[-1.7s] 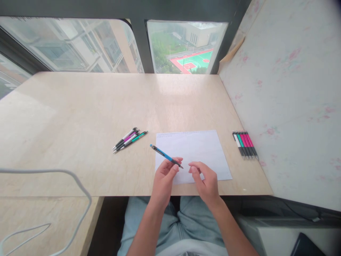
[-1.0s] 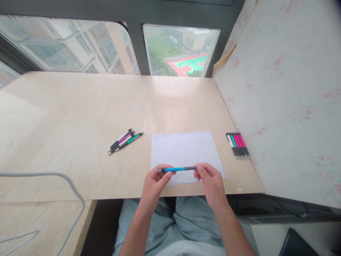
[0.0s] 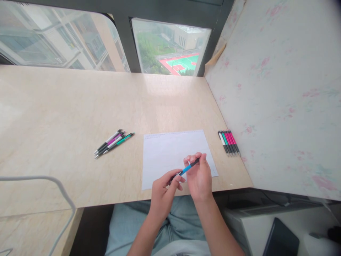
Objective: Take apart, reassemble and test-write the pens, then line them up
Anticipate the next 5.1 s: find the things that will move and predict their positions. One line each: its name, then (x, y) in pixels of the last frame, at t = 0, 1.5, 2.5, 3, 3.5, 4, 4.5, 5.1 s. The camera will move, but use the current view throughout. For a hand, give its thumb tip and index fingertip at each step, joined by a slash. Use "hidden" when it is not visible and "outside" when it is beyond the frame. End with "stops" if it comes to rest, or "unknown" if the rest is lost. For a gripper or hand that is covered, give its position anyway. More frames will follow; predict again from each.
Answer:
blue pen barrel with clicker: (179, 175) (177, 172) (167, 182) (167, 172) (169, 167) (166, 170) (176, 191) (167, 180)
black pen grip with tip: (195, 162) (192, 162) (184, 166) (187, 164) (186, 166) (186, 165) (184, 169) (185, 168)
left hand: (180, 176)/(183, 172) (174, 171)/(178, 180) (176, 181)/(179, 172) (174, 170)/(177, 166) (173, 165)/(177, 166) (174, 166)/(176, 169) (181, 186)/(189, 175) (176, 176)/(175, 172)
right hand: (204, 153)/(197, 158) (201, 154)/(196, 151) (191, 159)/(181, 165) (196, 159)/(185, 164) (193, 163)/(183, 166) (195, 161)/(183, 165) (188, 158)/(182, 168) (190, 159)/(182, 167)

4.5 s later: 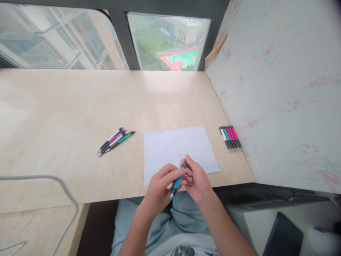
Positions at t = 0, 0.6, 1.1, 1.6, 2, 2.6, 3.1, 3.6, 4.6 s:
blue pen barrel with clicker: (176, 187) (167, 176) (159, 160) (159, 159) (155, 159) (163, 161) (161, 158) (162, 162) (159, 160)
black pen grip with tip: (184, 166) (185, 164) (177, 160) (177, 162) (172, 161) (183, 160) (179, 158) (180, 160) (178, 162)
left hand: (181, 181)/(189, 171) (176, 173)/(175, 168) (164, 158)/(166, 158) (165, 158)/(168, 161) (164, 161)/(166, 161) (170, 162)/(172, 159) (166, 160)/(168, 156) stops
right hand: (187, 154)/(182, 164) (189, 156)/(182, 164) (183, 158)/(179, 157) (182, 155)/(176, 159) (178, 158)/(175, 159) (188, 151)/(184, 156) (187, 154)/(185, 164) (186, 157)/(186, 167) (185, 159)/(184, 169)

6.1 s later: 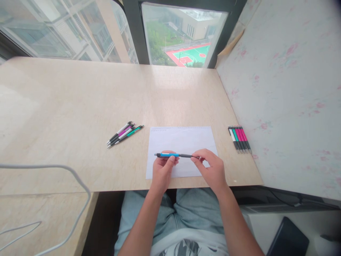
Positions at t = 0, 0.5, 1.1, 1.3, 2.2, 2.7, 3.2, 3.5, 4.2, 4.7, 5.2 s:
blue pen barrel with clicker: (167, 155) (165, 156) (160, 155) (160, 156) (161, 155) stops
black pen grip with tip: (188, 156) (189, 157) (202, 148) (197, 141) (197, 136) (198, 136) (194, 135) stops
left hand: (174, 156)/(174, 154) (172, 158)/(172, 155) (165, 157)/(166, 154) (166, 157)/(166, 154) stops
right hand: (194, 158)/(192, 158) (198, 158)/(197, 156) (209, 150)/(209, 147) (202, 144)/(203, 142) (201, 142)/(201, 143) (200, 141)/(202, 142) (198, 141)/(198, 141) (196, 141)/(198, 141) (191, 140)/(195, 140) (195, 140)/(196, 142) (194, 140)/(197, 141)

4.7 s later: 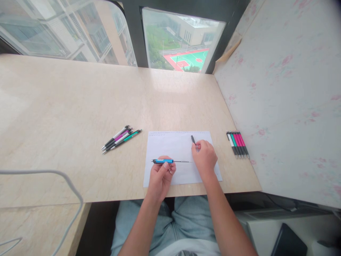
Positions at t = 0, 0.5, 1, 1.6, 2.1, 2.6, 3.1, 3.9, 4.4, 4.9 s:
thin ink refill: (182, 161) (182, 162) (182, 162) (182, 161) (184, 165) (180, 162) (179, 162) (182, 163) (183, 142) (184, 141)
right hand: (195, 145)/(196, 147) (194, 145)/(196, 147) (196, 142)/(198, 144) (199, 143)/(200, 144) (188, 167)/(185, 166) (197, 165)/(193, 167) (187, 142)/(186, 141) (194, 168)/(193, 171) (187, 151)/(187, 155) (186, 153)/(185, 158)

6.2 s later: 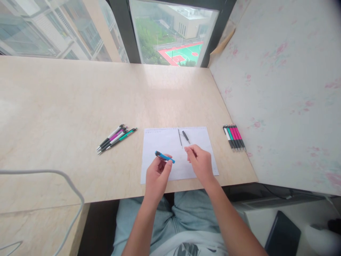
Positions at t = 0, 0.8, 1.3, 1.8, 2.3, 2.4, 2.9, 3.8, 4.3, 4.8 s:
blue pen barrel with clicker: (165, 157) (166, 157) (164, 152) (171, 135) (169, 138) stops
small white plastic pen part: (185, 148) (177, 136) stops
left hand: (172, 161)/(171, 158) (169, 161)/(170, 159) (165, 159)/(166, 154) (170, 143)/(169, 139) (169, 161)/(170, 162) (172, 171)/(173, 173) (175, 175)/(175, 180) (176, 169)/(174, 175) (176, 170)/(174, 175) (173, 157)/(171, 157)
right hand: (186, 148)/(185, 153) (179, 136)/(175, 138) (198, 144)/(194, 142) (204, 152)/(199, 151) (203, 157)/(199, 156) (197, 164)/(193, 168) (191, 168)/(194, 181) (194, 160)/(195, 170) stops

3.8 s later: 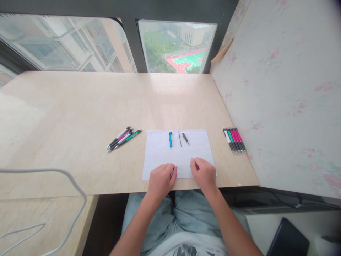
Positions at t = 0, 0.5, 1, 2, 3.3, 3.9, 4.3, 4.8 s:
small white plastic pen part: (177, 136) (177, 136) (177, 136) (177, 136) (178, 143) (178, 146) stops
left hand: (175, 168)/(174, 174) (176, 169)/(174, 174) (173, 157)/(171, 157) (169, 143)/(169, 140) stops
right hand: (193, 160)/(194, 170) (193, 159)/(195, 169) (193, 159)/(196, 170) (184, 140)/(182, 138) (182, 146)/(177, 145) (181, 147)/(179, 145) (178, 147)/(175, 146) (178, 148)/(176, 147)

